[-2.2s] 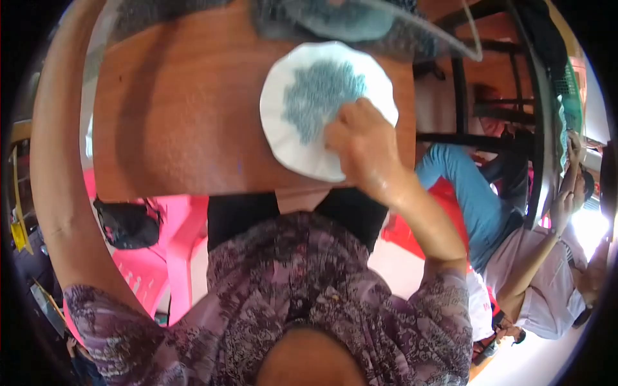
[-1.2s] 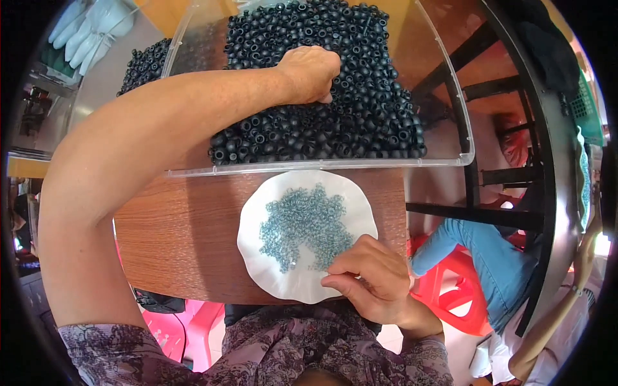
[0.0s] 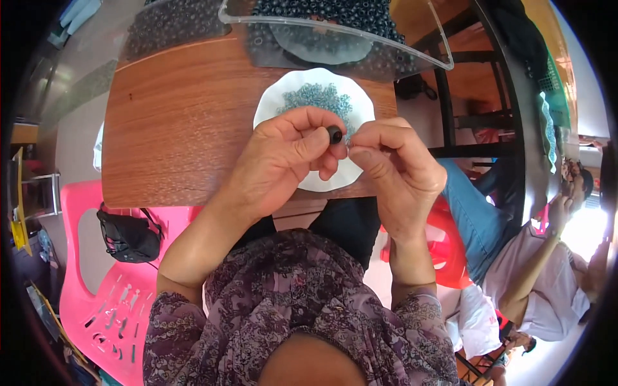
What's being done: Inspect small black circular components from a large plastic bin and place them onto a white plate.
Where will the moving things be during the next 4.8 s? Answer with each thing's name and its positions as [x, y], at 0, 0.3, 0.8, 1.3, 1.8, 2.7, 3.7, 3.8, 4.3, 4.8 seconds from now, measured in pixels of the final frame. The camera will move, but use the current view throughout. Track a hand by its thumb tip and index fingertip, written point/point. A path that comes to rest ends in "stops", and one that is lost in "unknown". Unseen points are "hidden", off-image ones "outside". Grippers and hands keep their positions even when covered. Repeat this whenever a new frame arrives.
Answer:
black round hollow bead: [334, 134] [338, 140] [306, 112] [308, 103] [311, 109] [311, 128] [335, 165] [336, 165] [341, 172] [348, 182]
tiny translucent blue ring: [349, 143] [343, 143] [307, 113] [309, 104] [312, 109] [313, 127] hidden hidden hidden hidden
small black plug: hidden hidden hidden hidden hidden [315, 144] [347, 166] [346, 166] [349, 172] [355, 185]
left hand: [323, 128]/[340, 125] [328, 135]/[343, 129] [300, 109]/[322, 111] [299, 96]/[314, 102] [302, 105]/[315, 105] [304, 129]/[311, 121] [327, 165]/[337, 154] [328, 166]/[337, 155] [336, 172]/[340, 164] [344, 179]/[348, 175]
right hand: [354, 150]/[362, 137] [350, 151]/[358, 140] [372, 78]/[375, 66] [329, 18]/[329, 16] [328, 17]/[328, 14] [330, 150]/[326, 138] [351, 168]/[354, 160] [351, 168]/[353, 161] [351, 174]/[354, 165] [353, 187]/[345, 160]

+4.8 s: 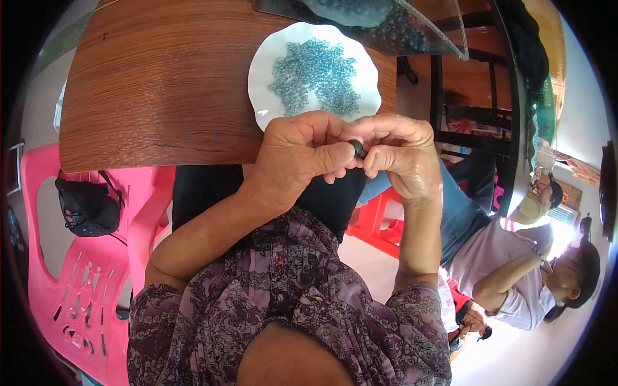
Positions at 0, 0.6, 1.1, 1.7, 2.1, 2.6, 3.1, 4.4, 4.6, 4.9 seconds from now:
black round hollow bead: [355, 149] [342, 164] [330, 176] hidden hidden hidden hidden hidden hidden hidden
black round hollow bead: hidden hidden hidden hidden hidden hidden hidden [321, 90] [329, 118] [337, 140]
tiny translucent blue ring: hidden hidden hidden hidden hidden hidden hidden hidden [357, 130] [350, 144]
left hand: [352, 145]/[354, 141] [348, 163]/[349, 159] [324, 171]/[331, 164] unknown
right hand: [361, 156]/[354, 124] [350, 168]/[347, 153] [335, 190]/[337, 160] [315, 133]/[318, 126] [317, 128]/[315, 113] [329, 118]/[336, 103] [332, 128]/[342, 114] [366, 127]/[374, 115] [356, 137]/[370, 124] [349, 151]/[365, 138]

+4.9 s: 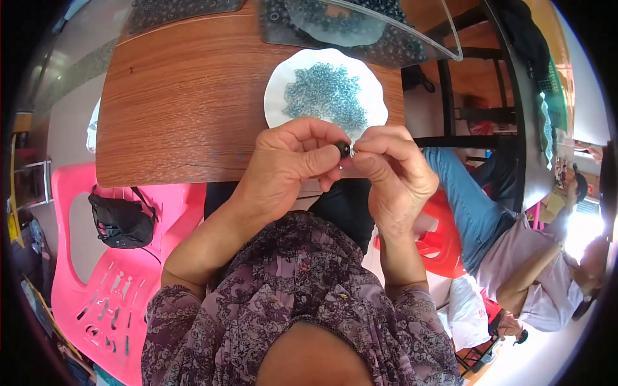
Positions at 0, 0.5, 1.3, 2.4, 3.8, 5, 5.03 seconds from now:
black round hollow bead: [342, 150] [345, 143] [341, 78] [322, 74] [333, 105] [336, 136] [336, 136]
tiny translucent blue ring: [351, 152] [348, 123] [342, 79] [323, 74] [335, 103] hidden hidden
left hand: [336, 147]/[342, 135] [339, 141]/[346, 133] [327, 69]/[341, 72] [315, 69]/[326, 75] [323, 107]/[327, 97] [329, 136]/[337, 124] [330, 136]/[337, 125]
right hand: [353, 158]/[364, 145] [349, 157]/[355, 139] [421, 14]/[425, 3] outside [345, 130]/[349, 115] [349, 147]/[355, 134] [348, 148]/[355, 134]

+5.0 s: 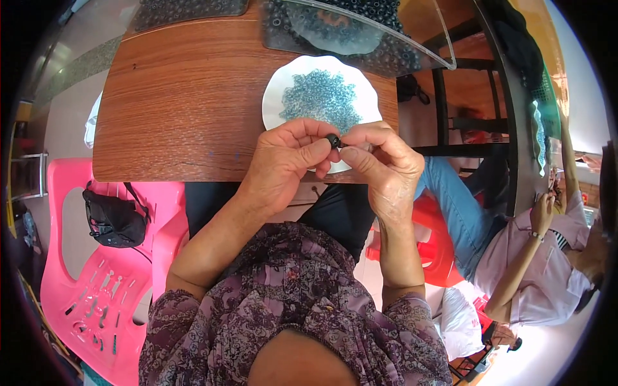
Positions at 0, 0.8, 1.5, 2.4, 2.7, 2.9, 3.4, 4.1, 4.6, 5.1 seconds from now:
black round hollow bead: [332, 141] [335, 144] [338, 148] [340, 157] [340, 158] [342, 166] [311, 135] [255, 84] hidden hidden
small black plug: [343, 145] [345, 147] [347, 150] [347, 160] [346, 162] hidden hidden hidden hidden hidden
left hand: [326, 140]/[333, 131] [330, 143]/[336, 135] [335, 147]/[338, 137] [337, 158]/[342, 145] [335, 157]/[341, 146] [337, 163]/[343, 154] [339, 178]/[342, 171] [247, 89]/[249, 68] outside outside
right hand: [343, 152]/[350, 139] [346, 153]/[353, 136] [349, 159]/[357, 141] [349, 166]/[339, 142] [345, 168]/[335, 146] [344, 175]/[336, 153] [340, 186]/[335, 172] [344, 143]/[339, 128] [335, 141]/[330, 130] [321, 136]/[319, 129]

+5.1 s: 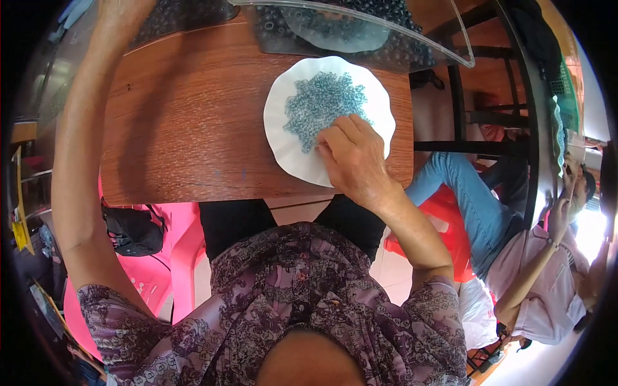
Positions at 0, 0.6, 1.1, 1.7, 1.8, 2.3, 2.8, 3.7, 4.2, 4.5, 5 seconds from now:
black round hollow bead: hidden hidden hidden outside [386, 40] [351, 145] [345, 139] [319, 138] [336, 151] [336, 165] [285, 135]
tiny translucent blue ring: hidden hidden hidden hidden hidden hidden hidden [343, 148] [341, 153] [320, 145] [286, 135]
left hand: outside outside [336, 14]/[336, 14] outside [396, 26]/[393, 25] [348, 153]/[353, 131] [342, 143]/[345, 133] [312, 139]/[325, 130] [331, 153]/[340, 140] [329, 166]/[339, 153] [272, 133]/[290, 123]
right hand: [331, 147]/[328, 141] [337, 157]/[339, 141] [350, 153]/[352, 140] [362, 159]/[359, 150] [369, 156]/[366, 144] [355, 162]/[365, 138] [349, 152]/[358, 142] [352, 150]/[353, 139] [346, 159]/[353, 148] [345, 165]/[351, 153] [337, 149]/[330, 137]

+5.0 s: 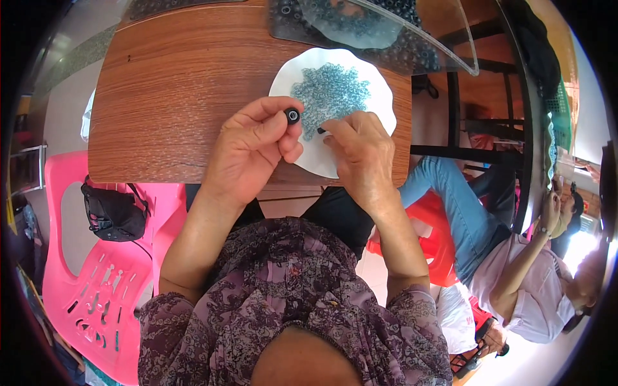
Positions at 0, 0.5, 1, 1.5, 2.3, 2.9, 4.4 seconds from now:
black round hollow bead: [292, 116] [300, 125] [326, 138] [335, 140] [344, 168] hidden hidden
tiny translucent blue ring: [293, 116] [302, 125] [328, 139] [338, 140] hidden hidden hidden
small black plug: [322, 130] [334, 135] [350, 141] [348, 147] [351, 171] hidden hidden
left hand: [278, 113]/[297, 105] [286, 120]/[303, 114] [316, 132]/[328, 127] [327, 139]/[335, 129] [342, 164]/[346, 158] [349, 188]/[349, 182] outside
right hand: [337, 139]/[332, 125] [339, 137]/[337, 128] [356, 148]/[360, 130] [349, 156]/[358, 138] [351, 179]/[341, 152] [344, 196]/[345, 179] [348, 132]/[346, 119]

